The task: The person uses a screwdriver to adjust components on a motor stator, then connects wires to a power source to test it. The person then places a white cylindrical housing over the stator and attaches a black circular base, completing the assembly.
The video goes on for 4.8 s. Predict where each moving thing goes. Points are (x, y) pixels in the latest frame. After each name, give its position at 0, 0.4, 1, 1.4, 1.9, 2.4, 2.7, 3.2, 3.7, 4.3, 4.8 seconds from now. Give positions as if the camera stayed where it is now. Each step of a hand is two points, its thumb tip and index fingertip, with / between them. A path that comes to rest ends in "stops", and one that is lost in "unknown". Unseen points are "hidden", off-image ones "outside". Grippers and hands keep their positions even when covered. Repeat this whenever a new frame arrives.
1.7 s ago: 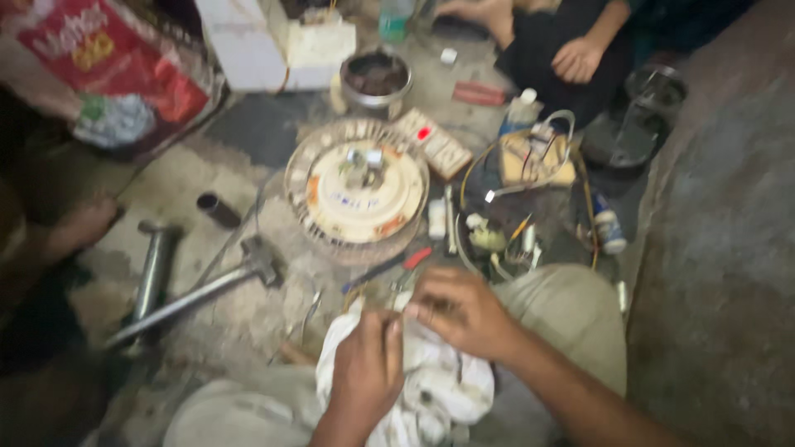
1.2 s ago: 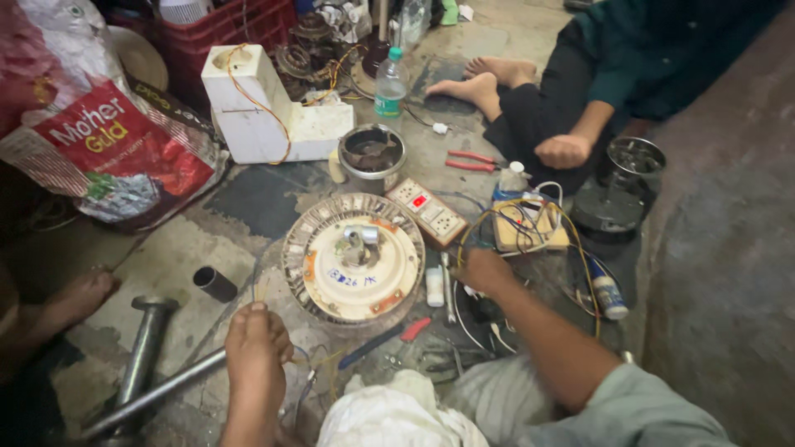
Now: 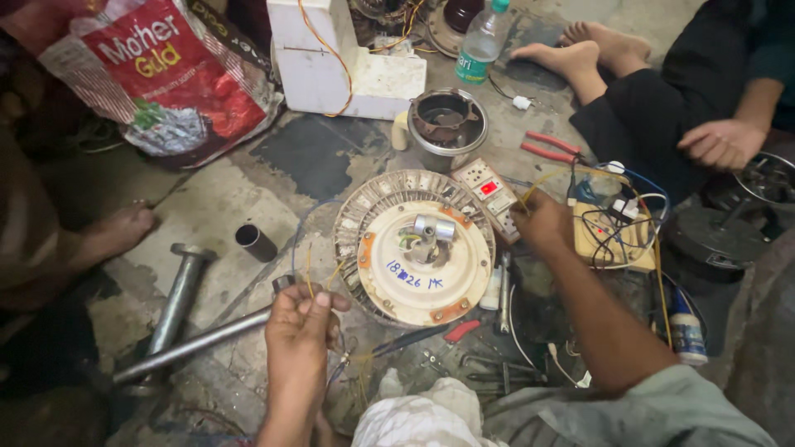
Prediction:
cream ceiling fan motor: (424, 260) (424, 260) (424, 260) (424, 260) (424, 260) (424, 260) (424, 260) (418, 270) (416, 265) (452, 222) (474, 219)
yellow tester screwdriver: hidden hidden (484, 219) (459, 193) (468, 208) (464, 225) (458, 250) (441, 252) (439, 247) (503, 222) (546, 217)
yellow power lead wire: (313, 283) (348, 271) (321, 284) (331, 273) (329, 284) (331, 292) (332, 293) (328, 289) (336, 292) (426, 259) (476, 240)
left hand: (326, 295)/(321, 293) (351, 286)/(348, 283) (323, 292)/(324, 289) (332, 288)/(330, 276) (329, 297)/(330, 286) (335, 304)/(334, 298) (331, 304)/(332, 300) (322, 303)/(321, 292) (335, 306)/(330, 294) (420, 279)/(413, 270) (469, 263)/(464, 254)
right hand: (512, 214)/(519, 205) (514, 217)/(530, 202) (505, 229)/(488, 213) (486, 193)/(461, 192) (489, 204)/(461, 200) (469, 238)/(458, 220) (468, 259)/(474, 248) (451, 253)/(463, 257) (453, 243)/(459, 267) (527, 214)/(506, 245) (574, 209)/(550, 251)

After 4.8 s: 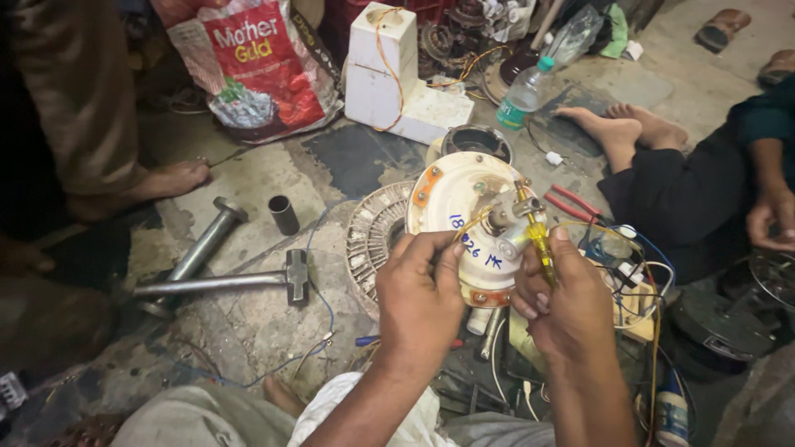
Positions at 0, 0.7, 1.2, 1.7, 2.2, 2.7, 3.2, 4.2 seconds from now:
cream ceiling fan motor: (475, 227) (477, 227) (475, 228) (476, 232) (475, 235) (474, 237) (474, 240) (474, 245)
yellow tester screwdriver: (535, 232) (536, 231) (531, 231) (527, 233) (524, 235) (521, 236) stops
right hand: (562, 231)/(532, 263) (561, 228)/(534, 261) (556, 229)/(531, 259) (551, 233)/(529, 262) (548, 234)/(527, 263) (545, 234)/(522, 261) (545, 237)/(521, 259) (543, 240)/(523, 266)

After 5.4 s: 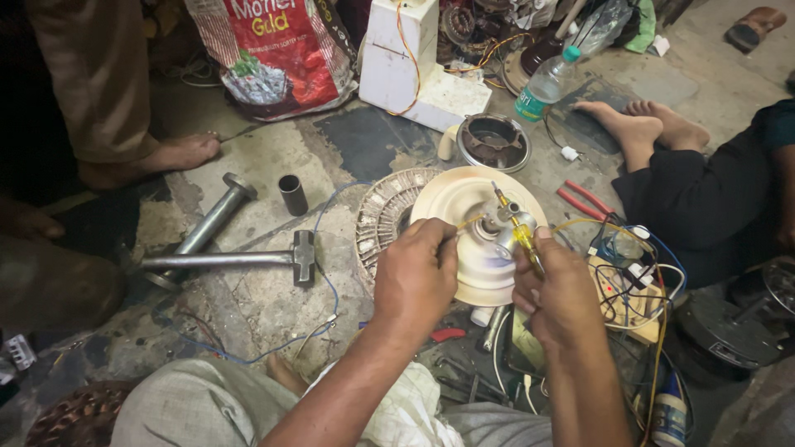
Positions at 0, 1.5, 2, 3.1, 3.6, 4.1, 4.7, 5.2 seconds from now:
cream ceiling fan motor: (479, 233) (448, 256) stops
yellow tester screwdriver: (520, 232) (476, 254) stops
yellow power lead wire: (465, 225) (419, 244) (416, 242) (419, 246) stops
left hand: (455, 240)/(453, 234) (402, 260)/(403, 251) stops
right hand: (543, 231)/(519, 256) (499, 249)/(481, 287) (495, 249)/(476, 288) stops

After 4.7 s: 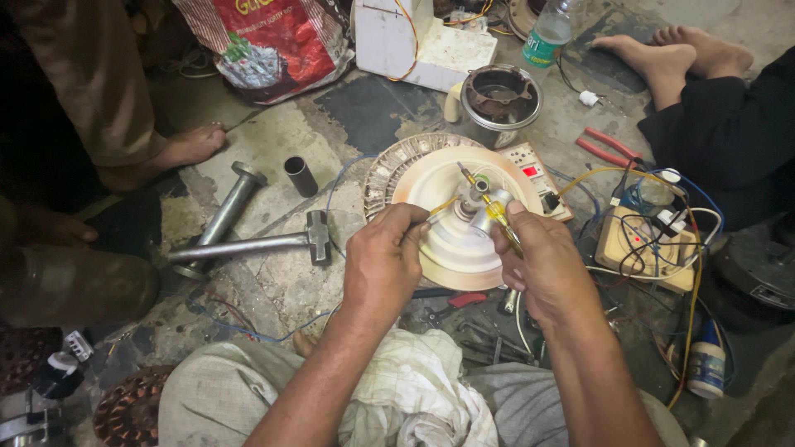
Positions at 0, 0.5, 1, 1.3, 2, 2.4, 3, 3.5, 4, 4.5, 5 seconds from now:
cream ceiling fan motor: (468, 216) (470, 217) (469, 218) (470, 218) (471, 218) (470, 217) (455, 216) (446, 220) (429, 236) (467, 222) (472, 219)
yellow tester screwdriver: (494, 211) (496, 211) (495, 210) (497, 210) (496, 210) (499, 210) (506, 214) (499, 202) (474, 218) (492, 199) (500, 191)
yellow power lead wire: (439, 209) (440, 210) (442, 212) (444, 212) (444, 212) (432, 207) (357, 156) (359, 149) (365, 152) (399, 182) (441, 205)
left hand: (423, 225)/(422, 218) (424, 224)/(424, 217) (426, 226)/(426, 219) (429, 227)/(428, 220) (428, 228)/(428, 221) (413, 222)/(413, 214) (368, 171)/(383, 165) (365, 164)/(379, 163) (361, 162)/(372, 163) (389, 197)/(387, 191) (433, 215)/(426, 212)
right hand: (516, 204)/(500, 242) (516, 203)/(503, 245) (516, 204)/(502, 242) (518, 204)/(503, 242) (516, 204)/(503, 244) (520, 201)/(504, 236) (530, 205)/(513, 241) (504, 215)/(505, 245) (472, 230)/(474, 254) (498, 209)/(494, 239) (512, 206)/(507, 235)

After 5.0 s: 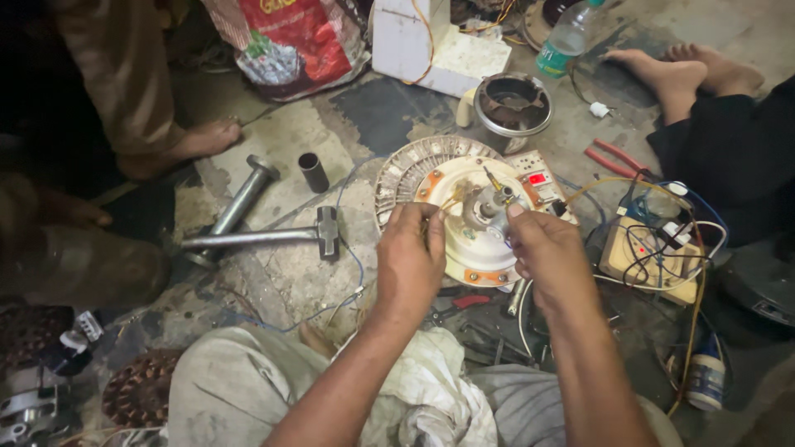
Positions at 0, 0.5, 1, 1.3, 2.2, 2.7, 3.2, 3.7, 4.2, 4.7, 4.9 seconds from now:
cream ceiling fan motor: (476, 221) (482, 220) (487, 218) (487, 219) (490, 226) (491, 229) (494, 229) (505, 234) (503, 236) stops
yellow tester screwdriver: (504, 195) (513, 196) (517, 193) (516, 195) (511, 202) (510, 211) (520, 211) (532, 211) stops
yellow power lead wire: (447, 205) (463, 215) (473, 210) (475, 206) (451, 210) (454, 217) (464, 223) (493, 228) stops
left hand: (438, 214)/(432, 211) (454, 226)/(452, 216) (462, 227)/(462, 213) (465, 221)/(464, 211) (436, 228)/(432, 216) (434, 236)/(434, 221) (449, 242)/(446, 232) (481, 241)/(479, 234) (483, 241)/(481, 233) (488, 243)/(487, 236) (488, 244)/(485, 238)
right hand: (516, 209)/(510, 238) (529, 209)/(527, 236) (534, 207)/(530, 232) (531, 206)/(526, 232) (525, 216)/(519, 243) (521, 218)/(513, 247) (532, 225)/(527, 251) (547, 223)/(541, 251) (547, 225)/(540, 253) stops

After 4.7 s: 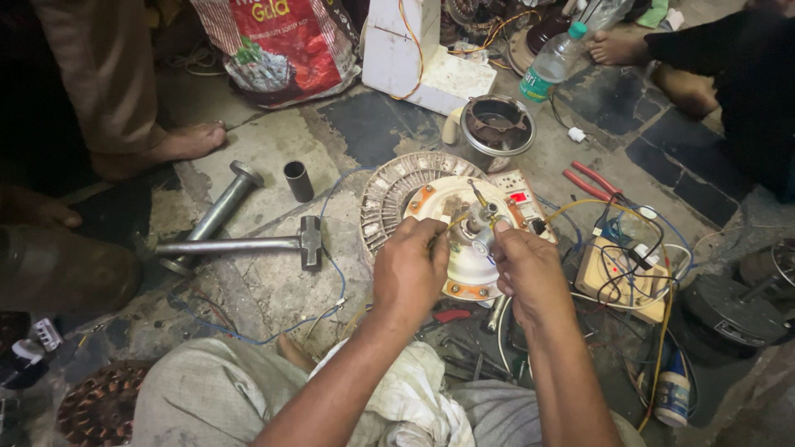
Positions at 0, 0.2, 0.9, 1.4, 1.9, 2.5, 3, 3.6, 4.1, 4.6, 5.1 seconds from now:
cream ceiling fan motor: (462, 236) (460, 238) (457, 238) (463, 236) (467, 238) (468, 242) (469, 245) (460, 245) (448, 268) (396, 399) (393, 434)
yellow power lead wire: (457, 221) (454, 224) (452, 222) (458, 227) (455, 236) (456, 237) (457, 237) hidden hidden (395, 331) (415, 314)
left hand: (444, 236)/(443, 229) (444, 237)/(442, 232) (441, 238)/(438, 237) (453, 240)/(450, 235) (449, 248)/(448, 242) (450, 248)/(448, 241) (449, 250)/(446, 244) (394, 251)/(394, 236) (399, 217)/(405, 217) (401, 310)/(424, 316) (406, 324)/(413, 341)
right hand: (503, 226)/(497, 252) (502, 227)/(496, 254) (498, 226)/(491, 253) (503, 227)/(497, 252) (502, 231)/(501, 258) (504, 234)/(500, 262) (503, 236)/(498, 265) (492, 242)/(485, 264) (468, 291)/(479, 310) outside (522, 431)/(516, 399)

